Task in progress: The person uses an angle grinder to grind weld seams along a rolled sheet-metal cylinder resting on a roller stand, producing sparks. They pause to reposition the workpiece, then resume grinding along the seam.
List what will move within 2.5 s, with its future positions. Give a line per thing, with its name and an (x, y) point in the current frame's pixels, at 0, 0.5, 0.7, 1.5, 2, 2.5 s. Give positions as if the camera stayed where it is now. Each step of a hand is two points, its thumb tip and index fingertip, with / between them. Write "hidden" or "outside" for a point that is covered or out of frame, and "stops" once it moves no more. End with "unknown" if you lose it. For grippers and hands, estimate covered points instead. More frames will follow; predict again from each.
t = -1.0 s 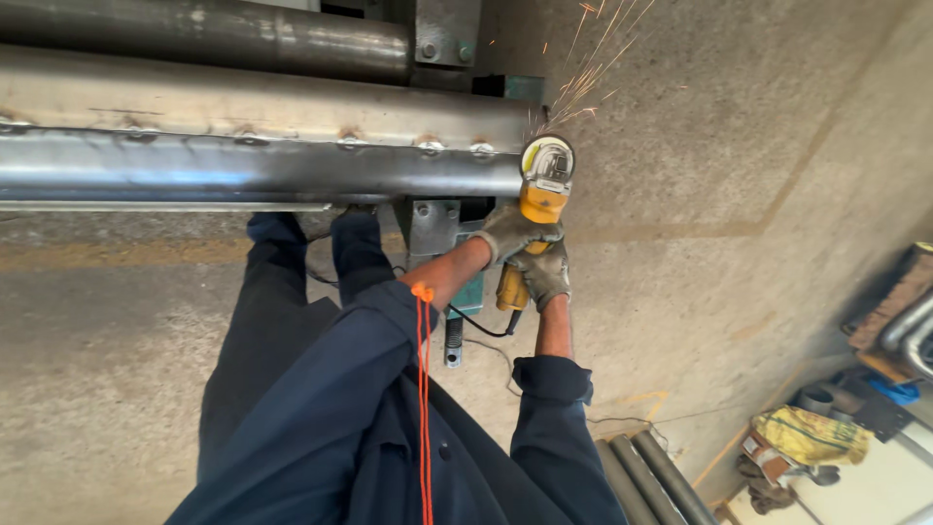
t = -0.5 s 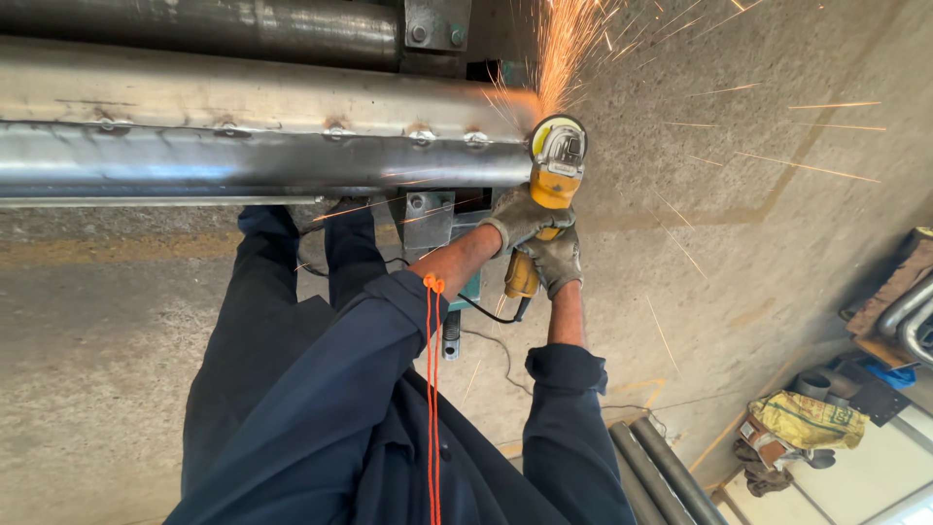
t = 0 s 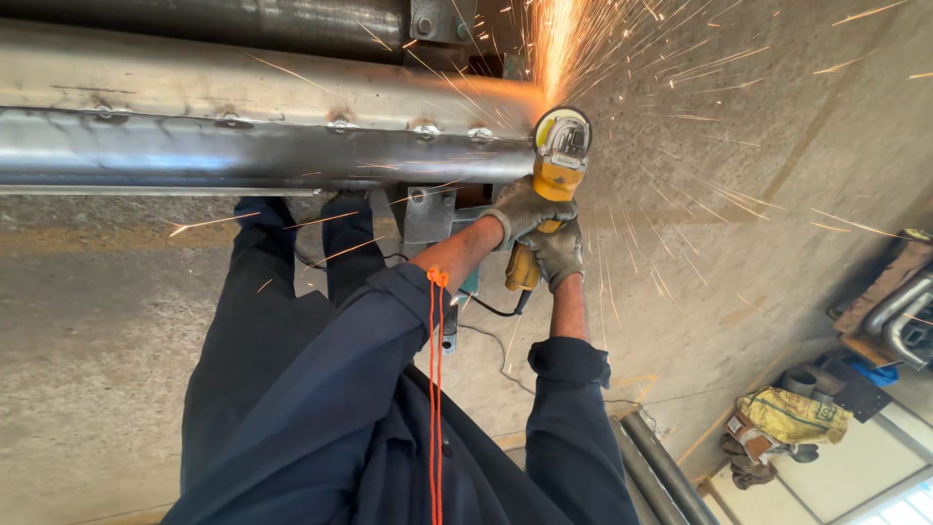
yellow angle grinder: (553, 193) (550, 193) (544, 192) (538, 212) (555, 189) (503, 186)
left hand: (574, 213)/(568, 197) (575, 210)/(570, 197) (569, 210)/(562, 197) (560, 235)/(552, 215) (576, 211)/(571, 199) (528, 199)/(523, 188)
right hand: (515, 232)/(543, 196) (517, 228)/(547, 193) (510, 230)/(542, 197) (502, 245)/(534, 216) (521, 225)/(547, 194) (479, 227)/(510, 193)

